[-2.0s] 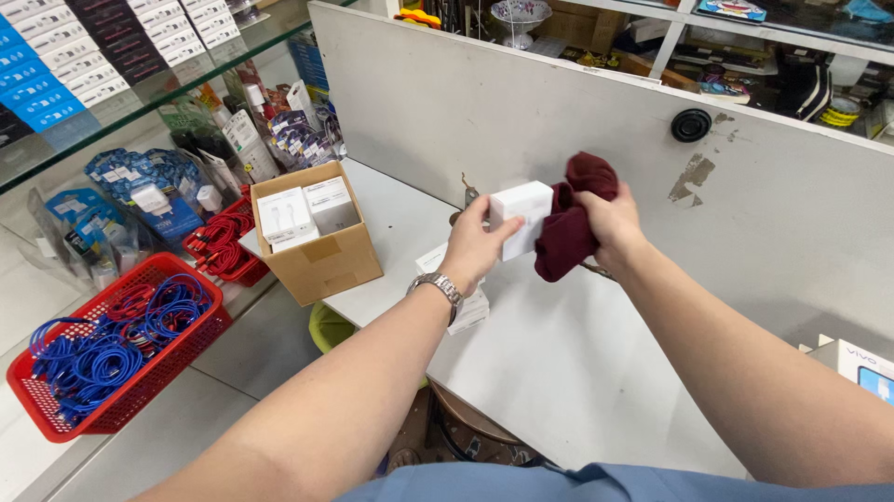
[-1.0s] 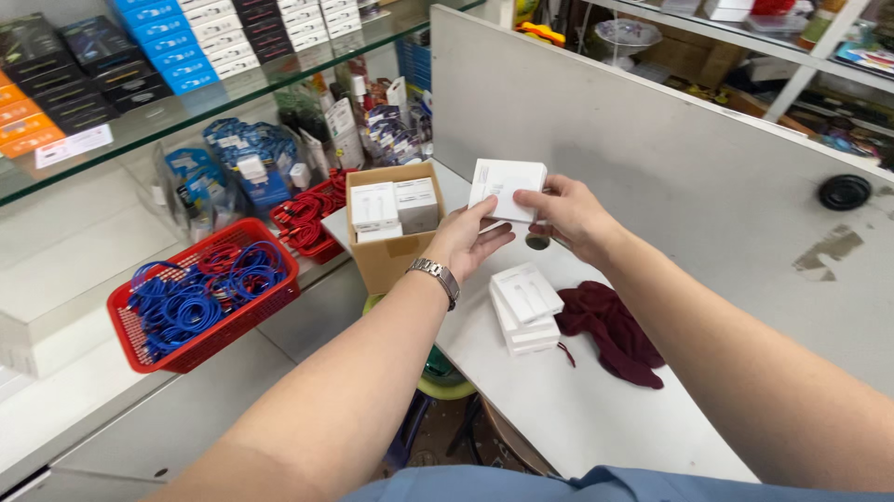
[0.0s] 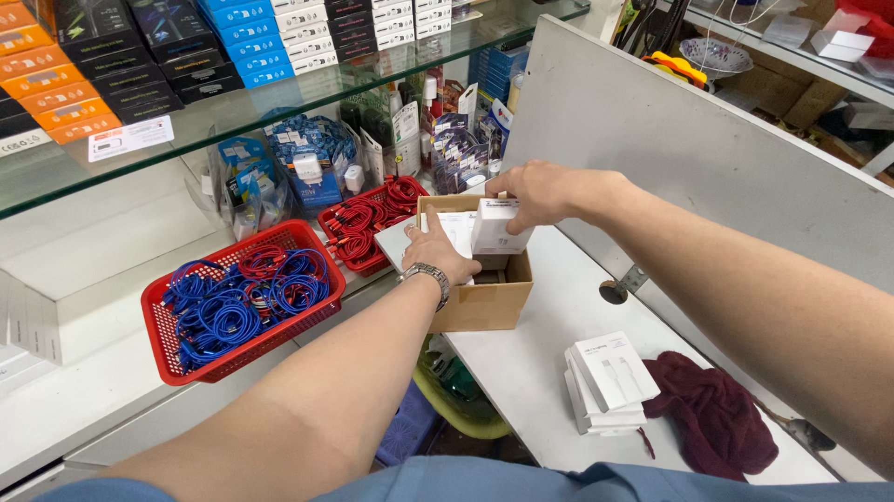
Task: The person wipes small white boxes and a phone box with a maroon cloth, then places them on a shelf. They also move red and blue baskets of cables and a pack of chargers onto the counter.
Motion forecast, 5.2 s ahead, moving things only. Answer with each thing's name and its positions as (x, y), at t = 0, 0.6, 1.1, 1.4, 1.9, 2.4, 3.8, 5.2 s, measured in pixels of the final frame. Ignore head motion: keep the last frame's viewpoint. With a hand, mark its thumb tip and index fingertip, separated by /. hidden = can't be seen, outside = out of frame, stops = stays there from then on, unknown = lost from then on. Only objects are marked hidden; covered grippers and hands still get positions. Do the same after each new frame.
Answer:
maroon cloth: (712, 414) (712, 414) (712, 414) (712, 414) (712, 414) (712, 414) (705, 413) (691, 392)
small white charger boxes: (500, 227) (483, 241) stops
small white charger boxes: (615, 370) (615, 370) (615, 370) (615, 370) (615, 370) (612, 351) (635, 333) (660, 276)
left hand: (477, 273)/(422, 205) (480, 271)/(420, 207) (479, 264)/(425, 205) (484, 259)/(430, 195) (598, 275)/(589, 279) (607, 329)/(599, 353) (611, 306)/(602, 305) (612, 236)/(611, 247)
right hand: (517, 234)/(493, 205) (499, 259)/(478, 232) (508, 257)/(507, 254) (511, 255)/(510, 251) (612, 287)/(611, 297) (631, 340)/(620, 356) (689, 393)/(699, 369) (701, 280)/(679, 284)

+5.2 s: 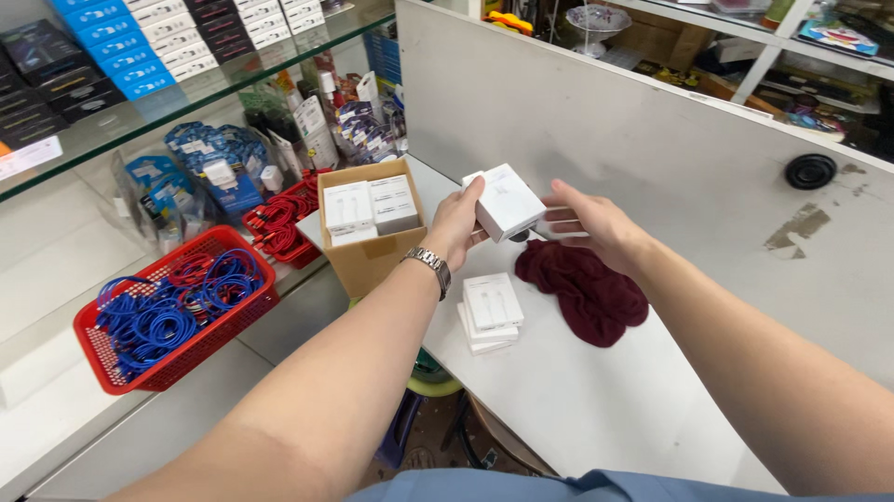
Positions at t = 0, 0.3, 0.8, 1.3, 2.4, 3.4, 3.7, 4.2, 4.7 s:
small white charger boxes: (507, 201) (407, 178) (374, 186) (382, 191) (391, 184) stops
small white cable box: (490, 329) (490, 329) (490, 329) (490, 329) (490, 329) (498, 221) (495, 206) (470, 209) (476, 249)
small white cable box: (492, 303) (492, 303) (492, 303) (492, 303) (492, 303) (507, 249) (511, 231) (586, 212) (501, 210)
left hand: (479, 179)/(489, 192) (373, 172)/(350, 170) (353, 240)/(333, 214) (360, 243)/(323, 194) (463, 223)/(462, 236) (505, 252)/(481, 222) (512, 239)/(479, 206) (450, 205)/(468, 213) (470, 200)/(489, 228)
right hand: (552, 201)/(546, 211) (426, 177)/(440, 168) (399, 199)/(413, 180) (411, 191)/(414, 183) (494, 233)/(500, 240) (525, 265)/(519, 242) (525, 237)/(510, 234) (608, 211)/(593, 216) (511, 197)/(499, 185)

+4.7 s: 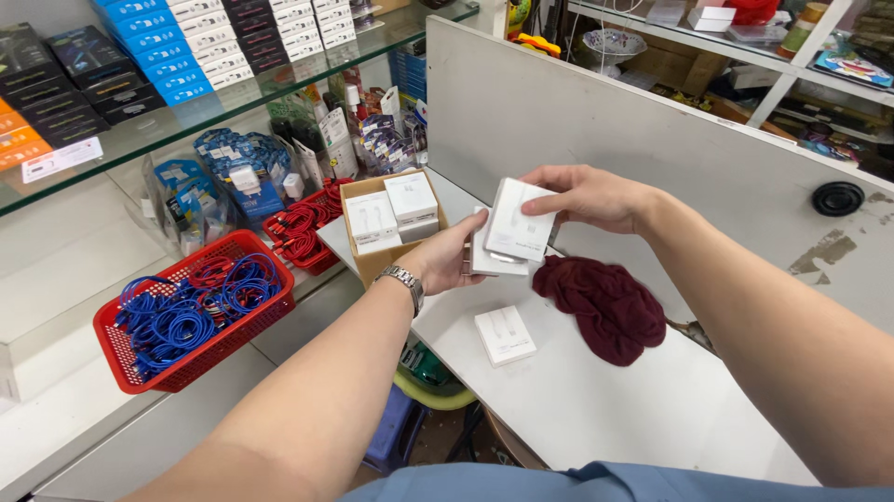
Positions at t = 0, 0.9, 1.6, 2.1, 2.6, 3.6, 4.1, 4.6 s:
small white cable box: (492, 257) (395, 198) (398, 215) (402, 225) (405, 197) (409, 209) (413, 215) (399, 212)
small white cable box: (521, 219) (418, 214) (416, 230) (432, 232) (455, 192) (492, 185) (497, 190) (426, 188)
left hand: (485, 209)/(501, 236) (403, 254)/(341, 205) (404, 260)/(346, 206) (407, 239)/(384, 206) (400, 214)/(380, 172) (401, 229)/(405, 206) (429, 234)/(423, 231) (365, 200)/(370, 204)
right hand: (528, 207)/(514, 195) (424, 221)/(406, 185) (432, 238)/(406, 207) (434, 236)/(395, 212) (455, 190)/(439, 179) (496, 166)/(492, 170) (499, 173)/(494, 183) (429, 187)/(414, 170)

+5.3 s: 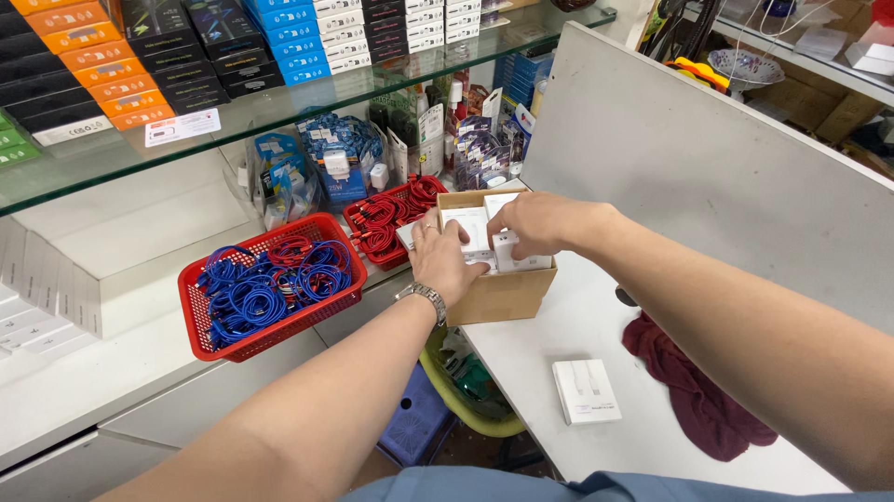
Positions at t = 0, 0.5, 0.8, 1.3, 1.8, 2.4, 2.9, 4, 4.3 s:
open brown cardboard box: (496, 262) (496, 262) (496, 262) (496, 262) (496, 262) (496, 262) (496, 262) (486, 244) (482, 267)
small white cable box: (587, 390) (587, 390) (587, 390) (587, 390) (587, 390) (594, 368) (476, 209) (463, 219) (463, 219)
left hand: (479, 274)/(460, 243) (471, 279)/(418, 217) (495, 228)/(478, 203) (512, 272)/(448, 204) (506, 277)/(459, 192) (536, 283)/(539, 269) (434, 200)/(421, 188) (428, 197)/(435, 222) (427, 207)/(458, 242)
right hand: (520, 258)/(494, 236) (516, 265)/(500, 245) (533, 227)/(532, 217) (538, 259)/(546, 265) (537, 259)/(545, 271) (560, 367)/(588, 315) (457, 214)/(506, 172) (541, 241)/(544, 243) (535, 268)/(525, 261)

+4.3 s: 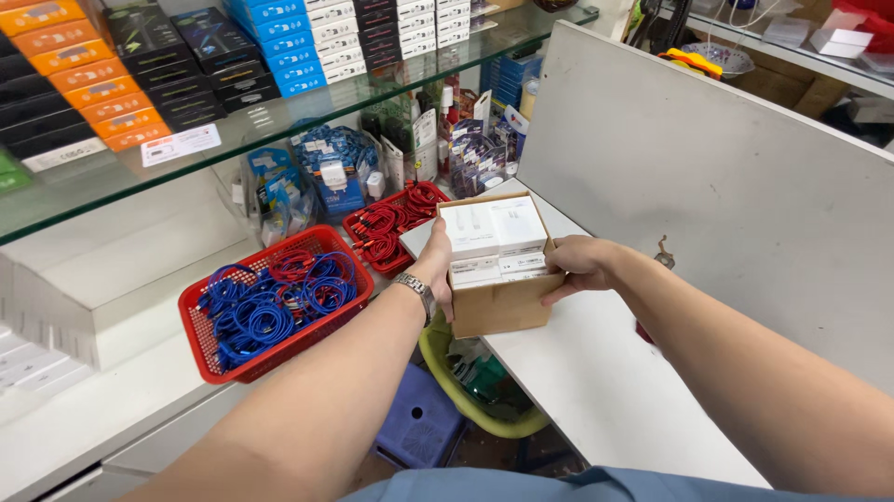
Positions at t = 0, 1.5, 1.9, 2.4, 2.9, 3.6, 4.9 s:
open brown cardboard box: (499, 266) (62, 346) (103, 310) (112, 280) (130, 249) (167, 239) (168, 253)
left hand: (437, 212)/(468, 247) (10, 330)/(63, 341) (59, 308)/(76, 310) (89, 294)/(108, 305) (111, 264)/(121, 273) (145, 254)/(158, 265) (151, 227)/(193, 233)
right hand: (547, 267)/(536, 262) (160, 323)/(157, 320) (169, 290)/(170, 286) (162, 266)/(160, 262) (183, 236)/(184, 231) (202, 229)/(206, 231) (143, 214)/(139, 241)

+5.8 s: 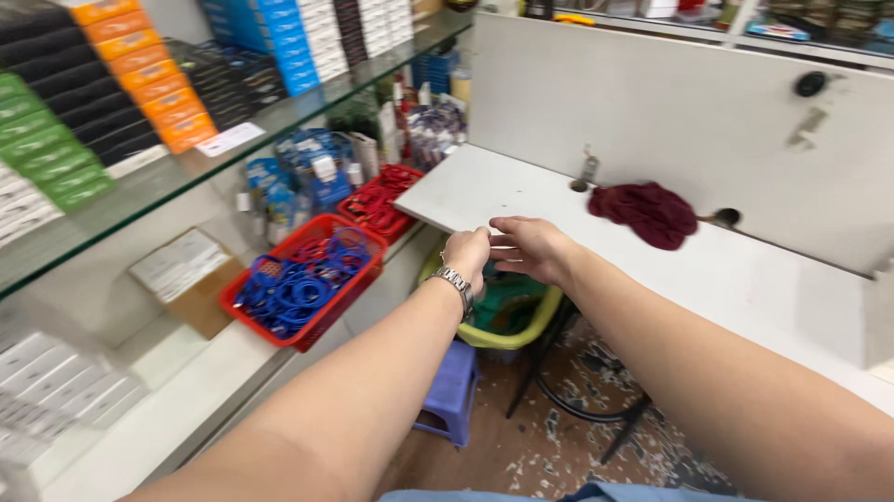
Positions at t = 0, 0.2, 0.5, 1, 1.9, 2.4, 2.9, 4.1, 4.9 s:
maroon cloth: (644, 212) (644, 212) (644, 212) (644, 212) (644, 212) (649, 225) (623, 195) (452, 305) (496, 302)
white Vivo box with blue phone picture: hidden outside outside outside (851, 245) (621, 208) (560, 200) (427, 371) (506, 373)
left hand: (487, 231)/(487, 239) (598, 240)/(593, 248) (771, 272)/(756, 277) outside (801, 207)/(796, 228) (584, 176)/(602, 184) (509, 176)/(539, 178) (382, 357)/(391, 329) (479, 350)/(464, 333)
right hand: (499, 222)/(487, 225) (617, 232)/(599, 235) (802, 265)/(781, 265) outside outside/(867, 251) (659, 215)/(665, 199) (635, 183)/(627, 186) (459, 317)/(462, 272) (513, 327)/(515, 282)

